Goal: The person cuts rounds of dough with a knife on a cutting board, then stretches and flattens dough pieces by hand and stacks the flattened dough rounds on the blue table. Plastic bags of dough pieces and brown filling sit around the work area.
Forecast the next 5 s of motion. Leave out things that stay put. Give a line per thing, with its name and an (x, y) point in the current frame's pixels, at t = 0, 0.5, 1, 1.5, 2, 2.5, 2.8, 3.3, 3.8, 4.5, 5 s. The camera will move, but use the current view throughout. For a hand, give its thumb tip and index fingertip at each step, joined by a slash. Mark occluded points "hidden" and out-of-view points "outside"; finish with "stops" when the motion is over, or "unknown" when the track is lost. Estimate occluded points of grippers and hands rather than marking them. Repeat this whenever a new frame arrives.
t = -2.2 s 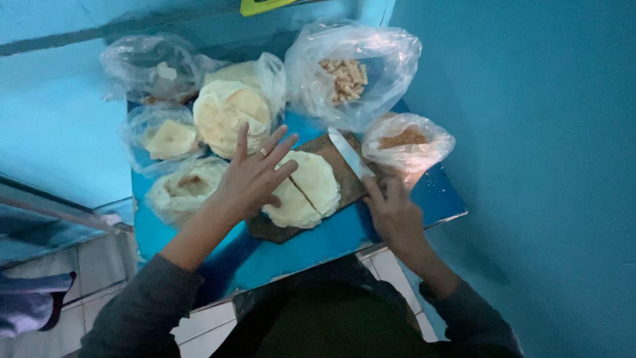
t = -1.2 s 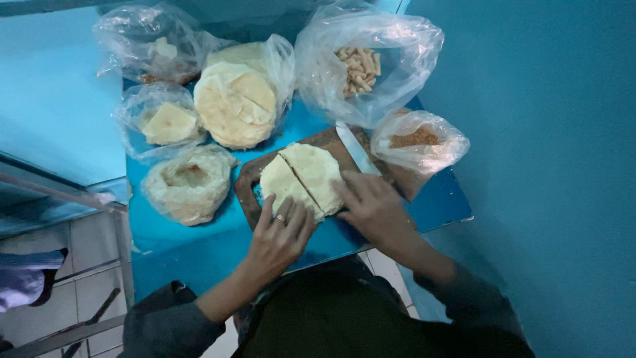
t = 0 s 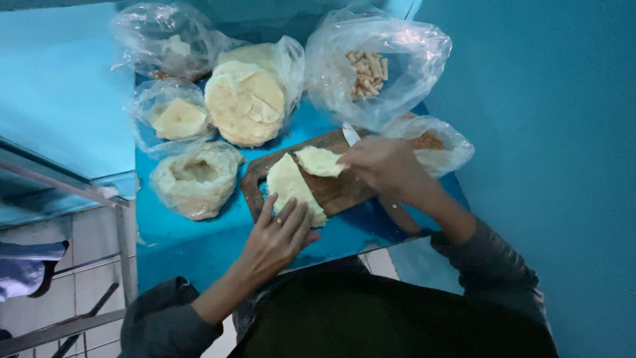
half-round stack of dough sheets: (320, 161) (315, 188) (262, 208) (222, 195) (289, 264) (332, 221) (335, 184) (313, 174) (298, 189) (298, 203) (298, 203)
half-round stack of dough sheets: (291, 188) (279, 193) (279, 193) (279, 193) (279, 193) (279, 193) (279, 193) (279, 193) (279, 193) (279, 208) (305, 200)
left hand: (315, 233)/(308, 211) (287, 203)/(313, 222) (258, 203)/(259, 181) (216, 190)/(219, 162) (294, 247)/(292, 242) (342, 234)/(321, 194) (348, 209)/(344, 193) (355, 227)/(326, 201) (359, 254)/(329, 210) (248, 226)/(225, 197) (306, 206)/(305, 190)
right hand: (351, 169)/(349, 163) (336, 188)/(325, 172) (309, 253)/(292, 226) (319, 216)/(307, 207) (317, 254)/(274, 175) (333, 190)/(319, 146) (333, 161)/(317, 129) (322, 154)/(306, 136) (310, 155)/(298, 139) (292, 182)/(282, 169) (339, 187)/(325, 167)

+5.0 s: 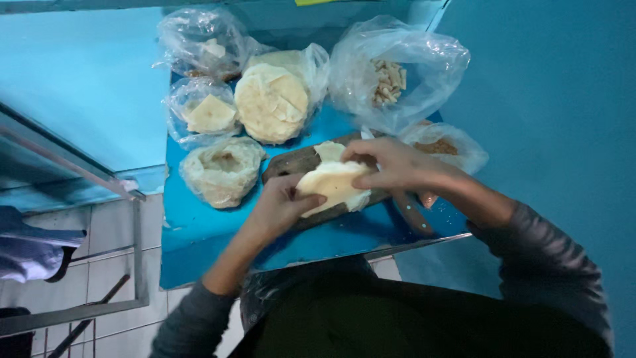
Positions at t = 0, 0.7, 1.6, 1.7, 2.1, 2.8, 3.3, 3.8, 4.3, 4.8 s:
half-round stack of dough sheets: (338, 159) (349, 163) (354, 171) (355, 172) (358, 174) (350, 179) (339, 173) (331, 175) (322, 176) (322, 176)
half-round stack of dough sheets: (331, 185) (345, 169) (349, 173) (349, 174) (350, 174) (345, 177) (337, 172) (331, 175) (322, 176) (322, 176)
left hand: (324, 201)/(323, 186) (340, 156)/(341, 139) (341, 147)/(340, 137) (338, 155)/(333, 140) (338, 160)/(332, 143) (337, 160)/(333, 158) (317, 176)/(308, 157) (312, 185)/(298, 158) (297, 234)/(288, 209) (284, 192)/(267, 173)
right hand: (357, 183)/(344, 164) (354, 192)/(358, 180) (355, 197)/(360, 188) (355, 197)/(361, 187) (355, 196)/(360, 185) (354, 196)/(354, 178) (357, 171)/(350, 127) (350, 176)/(347, 137) (398, 219)/(397, 187) (410, 237)/(407, 207)

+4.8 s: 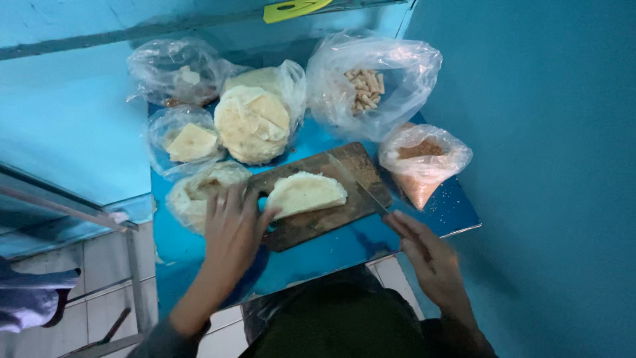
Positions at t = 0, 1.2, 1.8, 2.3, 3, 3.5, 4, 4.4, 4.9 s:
kitchen knife with wooden handle: (384, 210) (408, 209) (394, 215) (393, 212) (342, 219) stops
half-round stack of dough sheets: (306, 194) (305, 194) (318, 192) (319, 182) (311, 192) stops
half-round stack of dough sheets: (306, 194) (305, 194) (318, 192) (319, 182) (311, 192) stops
left hand: (275, 212)/(256, 195) (289, 206)/(278, 187) (309, 199)/(298, 186) (313, 188)/(290, 164) (286, 206)/(280, 175) (281, 207)/(292, 150) (285, 214)/(323, 181) (277, 221)/(320, 182) (279, 223)/(324, 182)
right hand: (405, 242)/(399, 213) (429, 235)/(421, 214) (415, 237)/(406, 216) (418, 237)/(411, 214) (360, 247)/(355, 218) (354, 250)/(350, 219) (353, 251)/(352, 218) (353, 257)/(350, 224) (350, 253)/(346, 220)

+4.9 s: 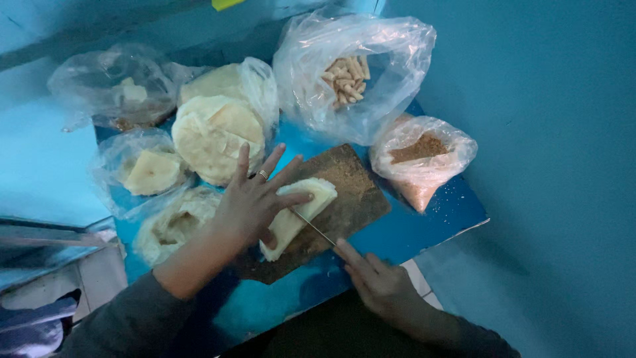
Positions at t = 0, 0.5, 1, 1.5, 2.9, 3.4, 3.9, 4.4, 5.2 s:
kitchen knife with wooden handle: (332, 243) (329, 241) (333, 253) (386, 301) (318, 357) stops
half-round stack of dough sheets: (298, 214) (300, 214) (303, 214) (303, 222) (304, 224) (307, 219) (305, 240) (305, 296) outside
half-round stack of dough sheets: (298, 214) (299, 212) (302, 210) (298, 212) (295, 209) (292, 211) (288, 210) (309, 261) (97, 180)
left hand: (267, 249)/(312, 196) (270, 244)/(311, 196) (269, 243)/(311, 196) (270, 243)/(312, 192) (293, 228)/(275, 195) (303, 226)/(283, 191) (282, 213)/(273, 200) (305, 245)/(308, 225) (86, 168)/(17, 180)
right hand: (349, 274)/(340, 240) (345, 270)/(336, 238) (348, 275)/(340, 242) (409, 295)/(393, 266) (308, 205)/(290, 180) (322, 198)/(323, 174) (329, 218)/(312, 198) (329, 274)/(303, 256) (75, 199)/(54, 151)

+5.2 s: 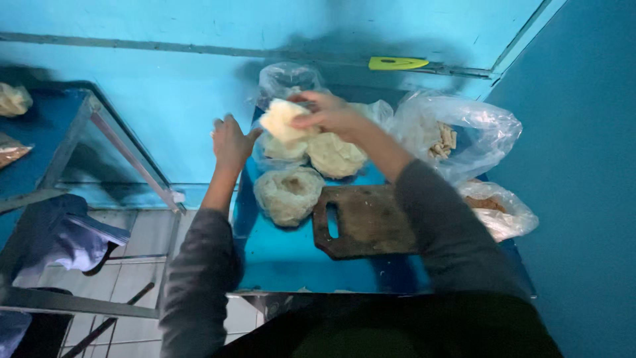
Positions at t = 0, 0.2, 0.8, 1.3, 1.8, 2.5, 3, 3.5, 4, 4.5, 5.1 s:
half-round stack of dough sheets: (286, 121) (277, 133) (267, 146) stops
half-round stack of dough sheets: (286, 121) (277, 133) hidden hidden hidden hidden hidden hidden hidden hidden hidden
stack of round dough sheets: (336, 152) (336, 152) (336, 152) (336, 152) (336, 152) (338, 147) (334, 127) (335, 117) (247, 286) (251, 271) (254, 256)
left hand: (269, 118)/(233, 107) (264, 99)/(261, 96) (255, 123)/(249, 115) (279, 117)/(264, 104) (290, 136)/(261, 97) (289, 172)/(272, 141) (276, 217)/(274, 203) (280, 204)/(282, 181) (209, 310)/(228, 284) (206, 269)/(209, 269) (244, 289)/(217, 278)
right hand: (279, 123)/(270, 98) (251, 131)/(255, 128) (242, 133)/(253, 126) (255, 147)/(246, 129) (311, 133)/(294, 106) (328, 152)/(314, 132) (324, 125)/(325, 115) (357, 99)/(361, 105) (291, 327)/(269, 305) (273, 311)/(253, 299) (276, 273)/(274, 260)

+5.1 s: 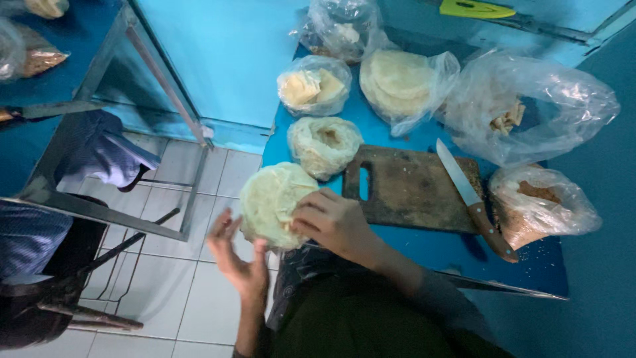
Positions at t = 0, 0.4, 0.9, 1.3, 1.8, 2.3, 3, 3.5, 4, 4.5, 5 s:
single thin dough sheet: hidden (281, 203) (270, 199) (278, 197) (251, 180) (226, 134) (431, 202) (384, 220) (400, 203) (419, 185) (388, 199)
left hand: (266, 234)/(240, 219) (296, 235)/(270, 218) (242, 185)/(248, 196) (274, 216)/(254, 198) (221, 152)/(221, 147) (211, 128)/(209, 118) (378, 204)/(380, 185) (337, 192)/(384, 204) (376, 221)/(381, 210) (355, 206)/(374, 199) (348, 192)/(382, 190)
right hand: (299, 225)/(300, 212) (323, 195)/(319, 191) (321, 246)/(314, 225) (303, 246)/(295, 218) (308, 246)/(298, 223) (316, 244)/(310, 216) (436, 200)/(436, 189) (439, 216)/(445, 192) (437, 193)/(442, 175) (399, 223)/(401, 209) (391, 236)/(396, 224)

